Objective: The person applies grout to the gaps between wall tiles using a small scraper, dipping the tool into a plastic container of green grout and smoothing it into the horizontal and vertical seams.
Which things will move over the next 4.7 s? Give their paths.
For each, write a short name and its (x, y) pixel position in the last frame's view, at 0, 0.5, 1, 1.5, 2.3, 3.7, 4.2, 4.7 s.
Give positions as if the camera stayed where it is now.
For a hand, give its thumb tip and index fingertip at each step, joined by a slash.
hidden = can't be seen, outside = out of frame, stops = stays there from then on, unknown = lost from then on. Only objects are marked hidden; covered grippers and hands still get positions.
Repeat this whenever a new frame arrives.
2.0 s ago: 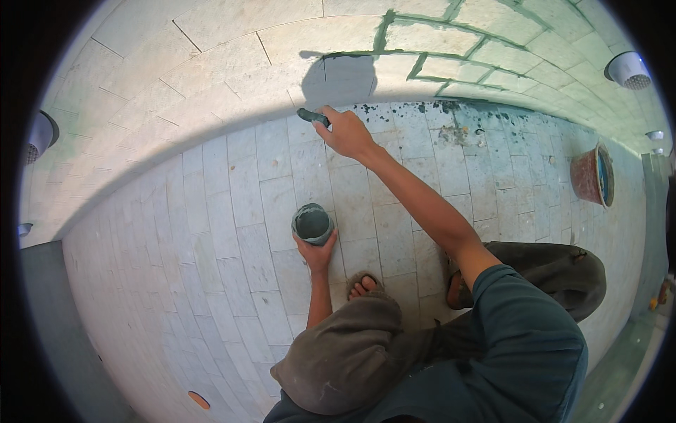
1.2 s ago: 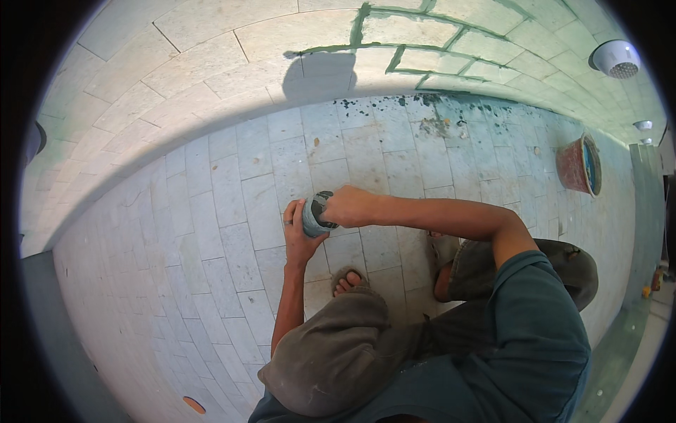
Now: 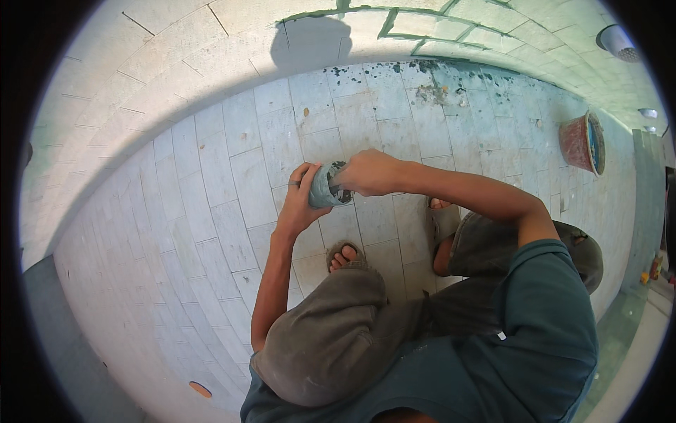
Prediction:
small plastic grout container: (330, 185) (325, 176) (323, 175) (323, 177) (286, 182) stops
small grout-covered scraper: (337, 184) (339, 182) (335, 170) (337, 182) (309, 47) (299, 53) (298, 39) (297, 50)
left hand: (328, 209)/(319, 162) (328, 199)/(311, 150) (331, 200)/(314, 147) (327, 201)/(304, 155) (308, 189)/(266, 176) stops
right hand: (351, 187)/(348, 188) (347, 185)/(333, 183) (351, 178)/(337, 171) (344, 183)/(333, 180) (308, 65)/(315, 49) (299, 53)/(298, 57) (301, 31)/(296, 33) (299, 44)/(295, 47)

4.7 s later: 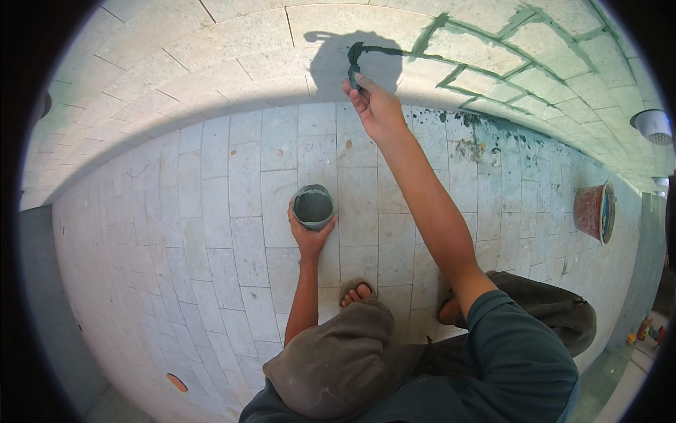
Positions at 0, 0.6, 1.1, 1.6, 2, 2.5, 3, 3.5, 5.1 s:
small grout-covered scraper: (355, 80) (372, 64) (358, 73) (354, 80) (354, 71) (358, 73) (358, 89) (357, 86) (358, 95)
right hand: (359, 75)/(354, 76) (361, 75)/(372, 66) (353, 78)/(363, 73) (352, 78)/(346, 90) (356, 63)/(346, 76) (361, 64)/(350, 74) (359, 87)/(352, 92) (359, 83)/(351, 84) (357, 92)/(351, 100)

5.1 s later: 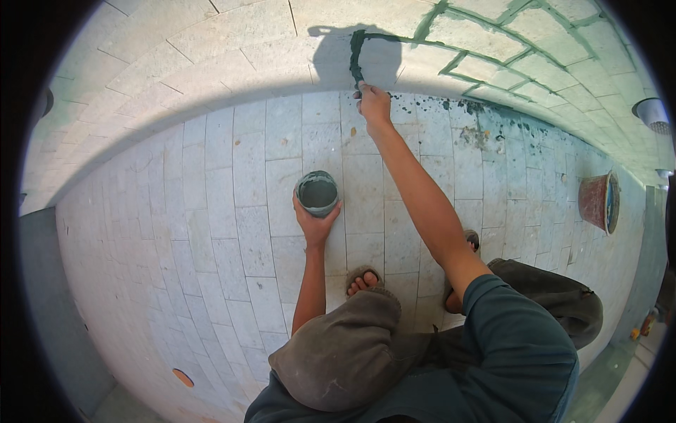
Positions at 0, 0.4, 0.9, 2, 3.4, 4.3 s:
small grout-covered scraper: (359, 85) (352, 63) (351, 66) (350, 79) (361, 72) (348, 78)
right hand: (358, 81)/(353, 90) (352, 61)/(343, 73) (355, 70)/(349, 75) (350, 72)/(343, 83) (362, 78)/(357, 85) (350, 81)/(342, 89)

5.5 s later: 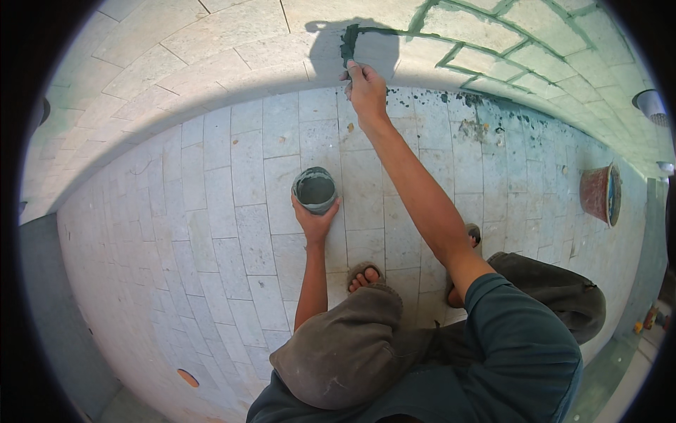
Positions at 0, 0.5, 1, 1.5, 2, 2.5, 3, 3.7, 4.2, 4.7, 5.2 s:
small plastic grout container: (315, 190) (316, 187) (318, 186) (313, 188) (314, 185) (324, 193) (341, 203) (387, 196) (404, 183) (409, 204) (385, 226)
small grout-covered scraper: (349, 65) (354, 75) (363, 72) (349, 62) (354, 48) (347, 149) (354, 208) (405, 204) (435, 194) (428, 209) (416, 237)
left hand: (339, 198)/(304, 183) (339, 196)/(305, 182) (340, 195)/(306, 180) (337, 196)/(302, 182) (337, 194)/(301, 180) (339, 205)/(299, 176) (354, 217)/(318, 183) (385, 223)/(385, 162) (402, 214)/(400, 151) (390, 229)/(414, 178) (372, 251)/(374, 198)
right hand: (352, 61)/(343, 72) (358, 72)/(349, 81) (364, 73)/(356, 83) (354, 61)/(344, 73) (360, 40)/(349, 49) (351, 153)/(352, 142) (367, 205)/(359, 194) (423, 196)/(422, 188) (449, 181)/(436, 172) (446, 215)/(444, 209) (421, 228)/(418, 238)

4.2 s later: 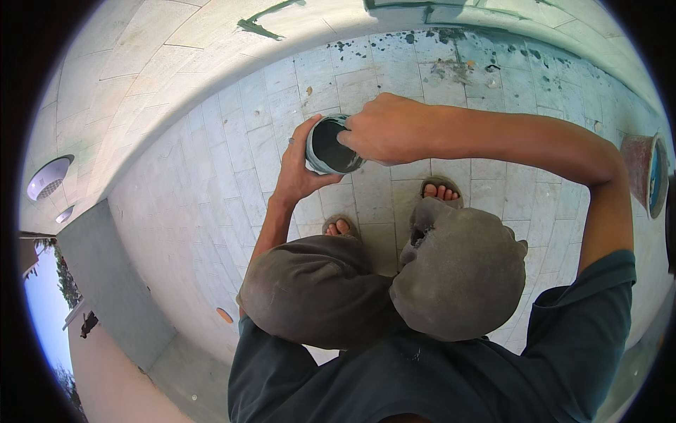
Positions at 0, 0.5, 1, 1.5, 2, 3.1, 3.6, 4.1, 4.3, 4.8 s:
small plastic grout container: (334, 145) (333, 166) (318, 186) (305, 183) (314, 185) (308, 200) (307, 190) (316, 182) (314, 174) (302, 155)
small grout-covered scraper: (354, 155) (354, 170) (342, 198) (318, 161) (331, 166) hidden (333, 204) (342, 198) (337, 187) (345, 112)
left hand: (341, 174)/(321, 115) (327, 188)/(320, 144) (318, 208)/(295, 165) (314, 209)/(286, 162) (320, 211)/(300, 164) (334, 213)/(301, 168) (326, 196)/(282, 181) (332, 192)/(298, 169) (332, 187)/(292, 162) (320, 169)/(280, 147)
right hand: (370, 140)/(358, 131) (373, 176)/(378, 168) (342, 190)/(348, 199) (336, 161)/(320, 154) (356, 164)/(343, 159) (327, 224)/(318, 211) (345, 212)/(342, 202) (348, 192)/(336, 195) (348, 180)/(332, 184) (360, 116)/(348, 113)

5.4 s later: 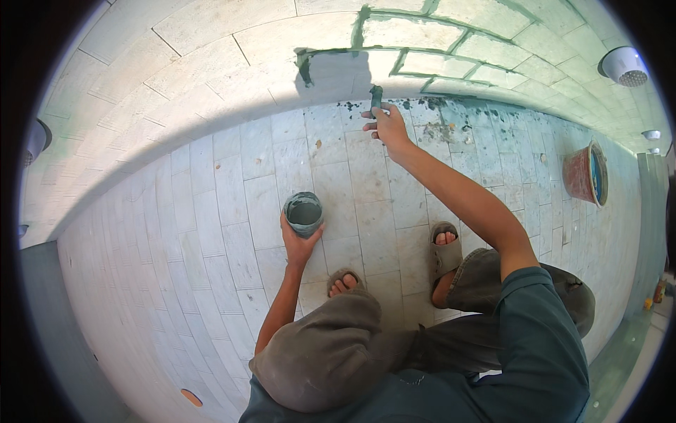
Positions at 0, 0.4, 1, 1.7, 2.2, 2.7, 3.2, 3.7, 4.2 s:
small grout-covered scraper: (377, 102) (393, 88) (358, 87) (361, 87) (368, 86) (380, 86) (351, 91) (364, 87) (396, 98)
right hand: (375, 109)/(376, 108) (380, 92)/(388, 92) (353, 94)/(363, 92) (352, 96)/(364, 93) (359, 90)/(370, 87) (368, 94)/(379, 92) (348, 101)/(356, 93) (354, 94)/(364, 89) (386, 104)/(394, 97)

